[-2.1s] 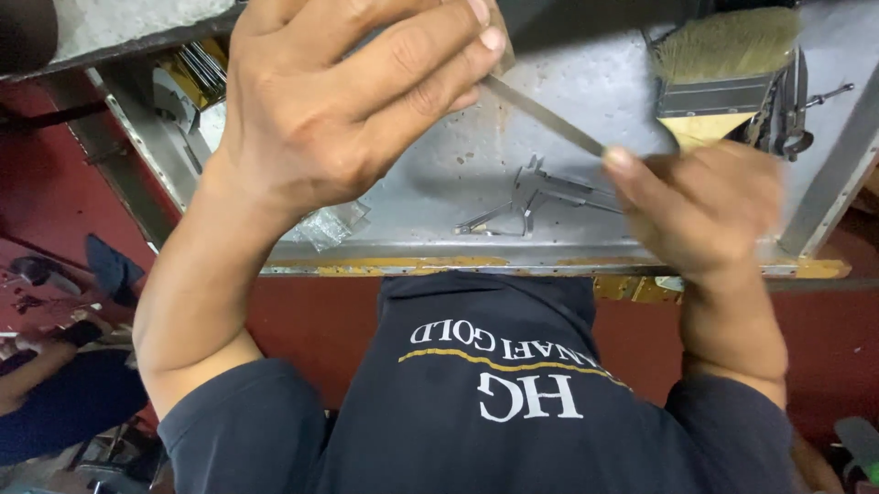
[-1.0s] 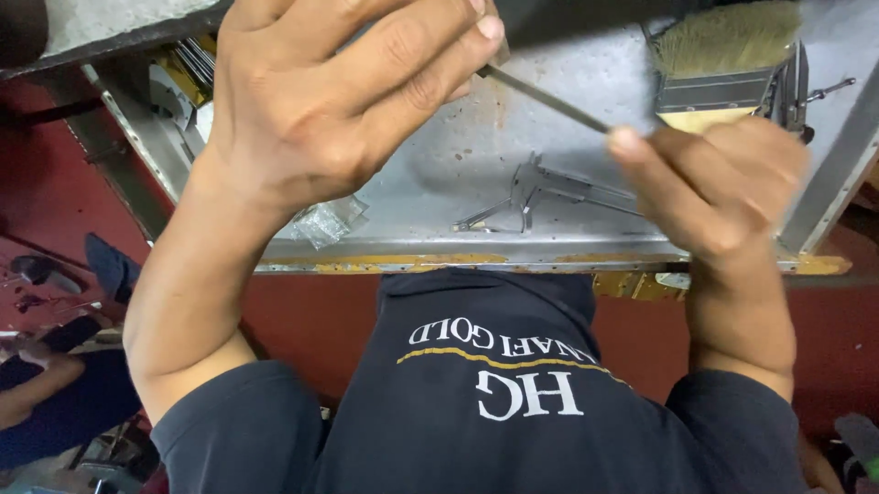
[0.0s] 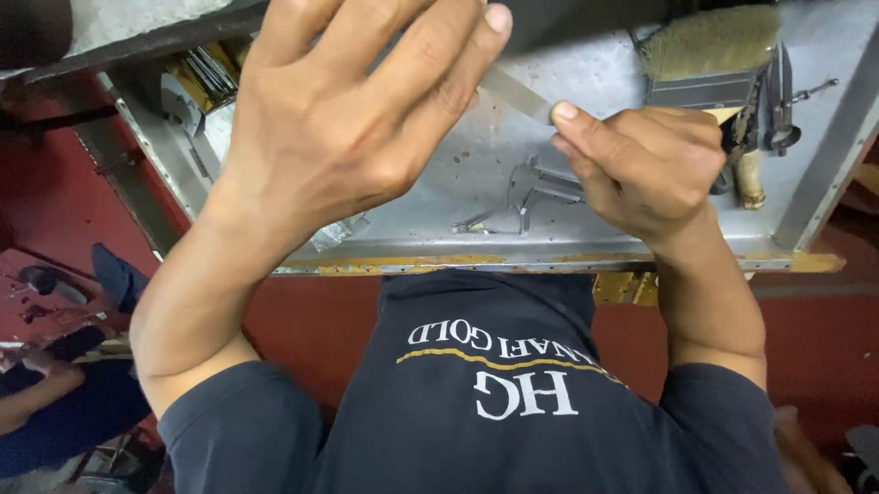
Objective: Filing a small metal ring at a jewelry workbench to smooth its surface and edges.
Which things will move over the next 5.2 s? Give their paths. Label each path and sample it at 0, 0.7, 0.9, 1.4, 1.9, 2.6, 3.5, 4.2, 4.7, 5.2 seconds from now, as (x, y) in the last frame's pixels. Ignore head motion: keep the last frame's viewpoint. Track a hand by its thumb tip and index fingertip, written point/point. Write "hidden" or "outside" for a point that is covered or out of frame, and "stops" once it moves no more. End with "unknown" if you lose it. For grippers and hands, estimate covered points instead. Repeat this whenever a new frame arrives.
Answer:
metal hand file: (526, 100) (556, 122) (544, 124) (557, 125) (552, 113) (554, 130) (550, 118) (539, 123) (552, 108) (546, 106)
left hand: (490, 33)/(492, 21) (463, 53)/(476, 23) (470, 54)/(469, 24) (480, 63)/(471, 25) (468, 43)/(469, 20) (477, 18)/(465, 27) (467, 73)/(481, 36) (475, 63)/(482, 36) (470, 50)/(478, 35) (475, 48)/(478, 33)
right hand: (560, 128)/(560, 111) (645, 144)/(622, 162) (593, 161)/(602, 151) (636, 156)/(621, 162) (670, 121)/(617, 138) (612, 181)/(621, 155) (620, 143)/(607, 147) (590, 164)/(592, 153) (644, 103)/(604, 124) (626, 110)/(593, 123)

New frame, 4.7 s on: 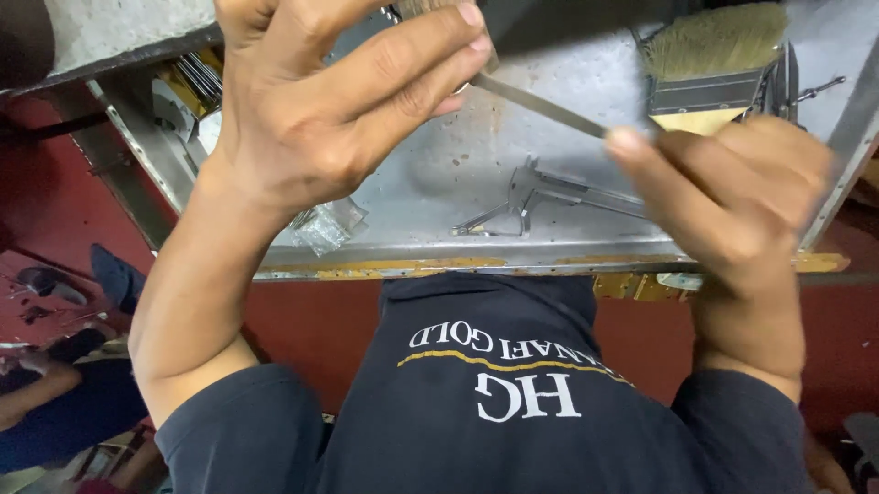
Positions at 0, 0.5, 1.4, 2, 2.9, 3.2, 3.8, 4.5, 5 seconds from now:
metal hand file: (555, 113) (549, 110) (540, 104) (545, 113) (534, 114) (539, 106) (538, 109) (534, 113) (562, 130)
left hand: (472, 59)/(480, 44) (477, 58)/(480, 42) (489, 37)/(490, 33) (477, 35)/(483, 31) (476, 41)/(478, 32) (491, 33)/(474, 31) (478, 53)/(481, 40) (465, 25)/(476, 22) (459, 42)/(471, 29)
right hand: (649, 107)/(609, 130) (631, 114)/(598, 129) (574, 122)/(575, 110) (607, 131)/(601, 132) (575, 159)/(581, 138) (578, 136)/(581, 120) (573, 142)/(579, 125) (580, 144)/(585, 121) (618, 186)/(631, 164)

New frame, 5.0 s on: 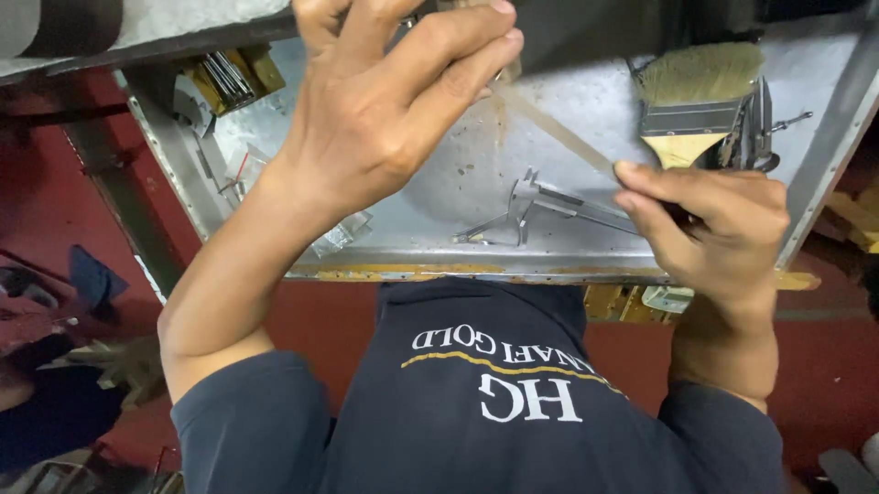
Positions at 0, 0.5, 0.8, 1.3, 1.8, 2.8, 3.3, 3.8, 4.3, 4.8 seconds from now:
metal hand file: (569, 139) (541, 110) (542, 114) (576, 136) (540, 111) (549, 114) (558, 120) (556, 133) (563, 124) (536, 131)
left hand: (496, 42)/(509, 31) (490, 58)/(494, 60) (509, 65)/(495, 56) (502, 99)/(501, 55) (504, 89)/(504, 42) (502, 85)/(501, 44) (501, 75)/(503, 47) (505, 64)/(503, 45) (522, 46)/(517, 60) (500, 79)/(516, 38)
right hand: (617, 191)/(630, 171) (569, 141)/(576, 123) (573, 147)/(576, 135) (670, 162)/(630, 170) (580, 138)/(580, 128) (608, 136)/(593, 138) (602, 160)/(611, 140) (601, 182)/(610, 157) (595, 153)/(607, 137) (586, 172)/(583, 148)

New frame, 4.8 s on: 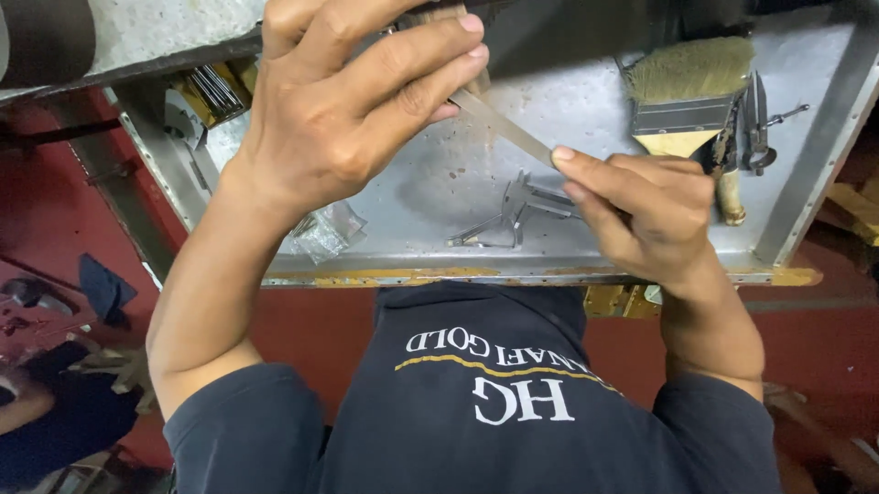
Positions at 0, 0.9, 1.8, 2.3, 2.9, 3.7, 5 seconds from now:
metal hand file: (518, 136) (523, 133) (525, 133) (531, 161) (522, 148) (521, 139) (553, 138)
left hand: (467, 92)/(481, 51) (476, 79)/(484, 48) (487, 70)/(477, 58) (464, 89)/(474, 64) (463, 84)/(474, 57) (465, 82)/(477, 51) (470, 80)/(478, 49)
right hand: (570, 176)/(564, 153) (566, 172)/(569, 152) (566, 169)/(565, 145) (585, 216)/(590, 196) (576, 193)/(576, 181) (569, 178)/(568, 170) (661, 164)/(616, 179)

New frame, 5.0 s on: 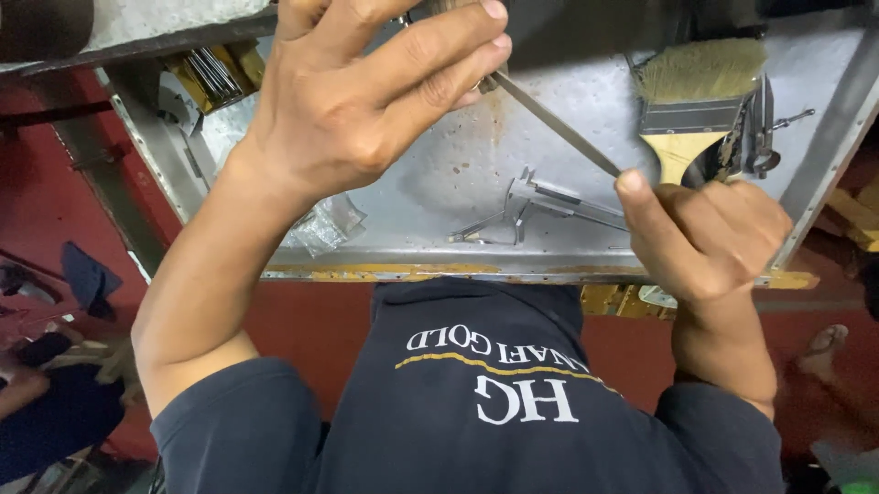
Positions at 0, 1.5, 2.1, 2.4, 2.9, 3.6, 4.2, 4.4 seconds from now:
metal hand file: (567, 133) (547, 145) (546, 145) (534, 134) (576, 136) (544, 122) (559, 138) (566, 133)
small metal ring: (488, 84) (470, 84) (464, 88) (473, 88) (488, 87) (485, 86) stops
left hand: (493, 70)/(503, 37) (487, 78)/(473, 44) (480, 95)/(474, 50) (485, 50)/(479, 40) (496, 50)/(475, 47) (502, 42)/(479, 55) (496, 66)/(476, 37) (487, 66)/(469, 37)
right hand: (674, 163)/(631, 177) (609, 195)/(608, 188) (599, 195)/(603, 169) (586, 177)/(578, 167) (664, 176)/(631, 183) (587, 158)/(586, 149) (626, 163)/(606, 177) (632, 162)/(613, 171)

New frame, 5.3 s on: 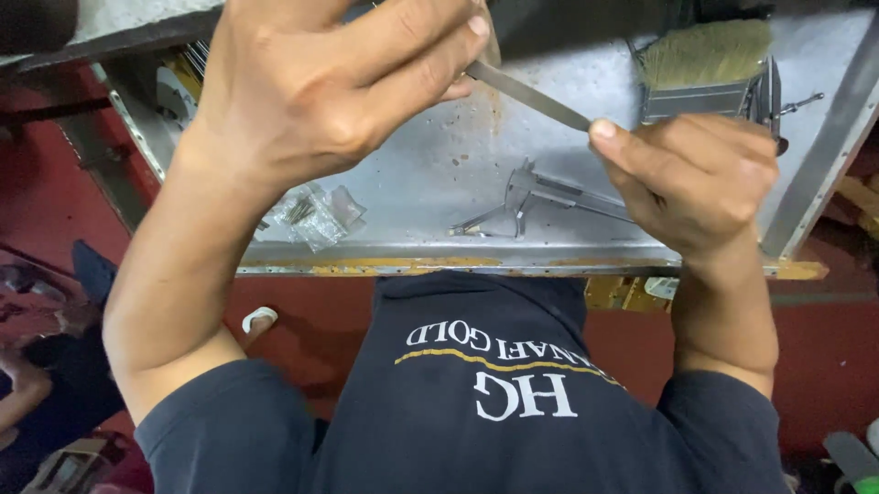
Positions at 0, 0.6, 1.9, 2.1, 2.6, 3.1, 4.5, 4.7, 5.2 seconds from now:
metal hand file: (544, 104) (556, 128) (547, 118) (535, 119) (531, 143) (526, 146) (537, 128) (544, 128) (534, 127)
small metal ring: (477, 72) (476, 71) (461, 67) (459, 70) hidden hidden hidden hidden (461, 68)
left hand: (479, 55)/(458, 29) (516, 128)/(406, 87) (476, 72)/(481, 22) (473, 66)/(482, 17) (473, 76)/(479, 19) (482, 76)/(482, 26) (474, 27)/(462, 22) (479, 37)/(488, 22) (477, 76)/(483, 21)
right hand: (602, 129)/(599, 130) (632, 162)/(620, 169) (638, 143)/(614, 153) (586, 152)/(591, 150) (575, 200)/(584, 185) (572, 207)/(580, 195) (611, 170)/(593, 168) (621, 162)/(595, 166) (601, 169)/(590, 173)

